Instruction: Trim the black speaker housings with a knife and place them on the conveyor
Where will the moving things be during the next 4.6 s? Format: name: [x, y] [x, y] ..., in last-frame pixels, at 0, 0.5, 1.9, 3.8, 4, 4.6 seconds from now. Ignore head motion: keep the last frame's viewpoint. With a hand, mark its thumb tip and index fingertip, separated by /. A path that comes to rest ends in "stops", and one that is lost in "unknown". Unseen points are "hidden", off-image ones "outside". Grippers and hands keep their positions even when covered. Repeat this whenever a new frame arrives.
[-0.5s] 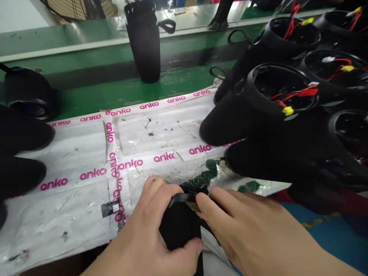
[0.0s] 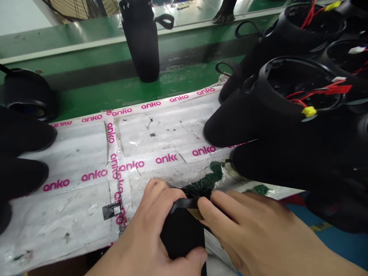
black speaker housing: [183, 234] [183, 232] [190, 253] [208, 243] [209, 244] [212, 241]
blue utility knife: [206, 218] [205, 218] [233, 239] hidden [252, 241] [235, 231]
left hand: [184, 242]/[190, 207] [184, 241]/[191, 208] [201, 270]/[190, 198] [219, 247]/[197, 224] [219, 250]/[199, 224] [217, 250]/[203, 222]
right hand: [226, 219]/[205, 212] [224, 217]/[203, 211] [255, 238]/[224, 230] unknown

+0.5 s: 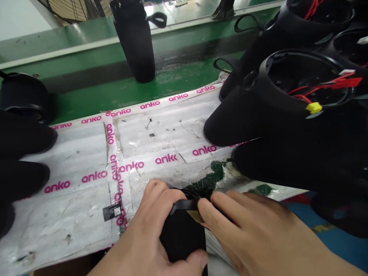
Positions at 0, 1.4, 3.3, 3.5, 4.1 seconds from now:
black speaker housing: [183, 234] [190, 256] [209, 246] [209, 247] [212, 244]
blue utility knife: [206, 219] [235, 242] hidden [255, 243] [237, 233]
left hand: [185, 243]/[190, 210] [202, 274]/[190, 199] [220, 250]/[197, 226] [221, 253]/[199, 226] [218, 253]/[203, 224]
right hand: [225, 219]/[204, 212] [257, 241]/[225, 233] unknown

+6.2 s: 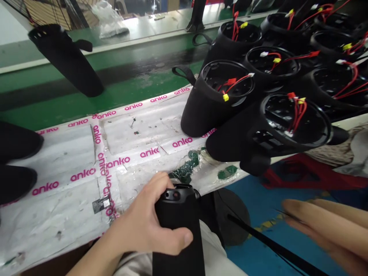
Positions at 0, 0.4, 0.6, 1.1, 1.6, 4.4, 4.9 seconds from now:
black speaker housing: [178, 230] [163, 237] [165, 229] [173, 225] [156, 224] [171, 212] [163, 198]
blue utility knife: hidden hidden [203, 214] [213, 210] [194, 209] [206, 201] [205, 198]
left hand: [192, 229]/[171, 206] [176, 206]/[163, 202] [174, 230]/[177, 184] [191, 251]/[176, 183] [165, 213]/[159, 196] [193, 243]/[172, 190] [181, 212]/[169, 165]

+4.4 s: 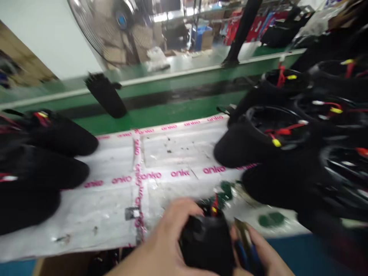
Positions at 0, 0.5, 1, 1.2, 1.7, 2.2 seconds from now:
black speaker housing: [207, 244] [199, 225] [203, 233] [202, 230] [200, 227] [199, 226]
blue utility knife: [246, 247] [246, 243] [247, 238] [243, 235] [240, 233] hidden
left hand: outside/[207, 219] [219, 248]/[206, 191] [220, 238]/[207, 187] [215, 235]/[209, 188] [209, 235]/[210, 187] [209, 233]/[208, 188]

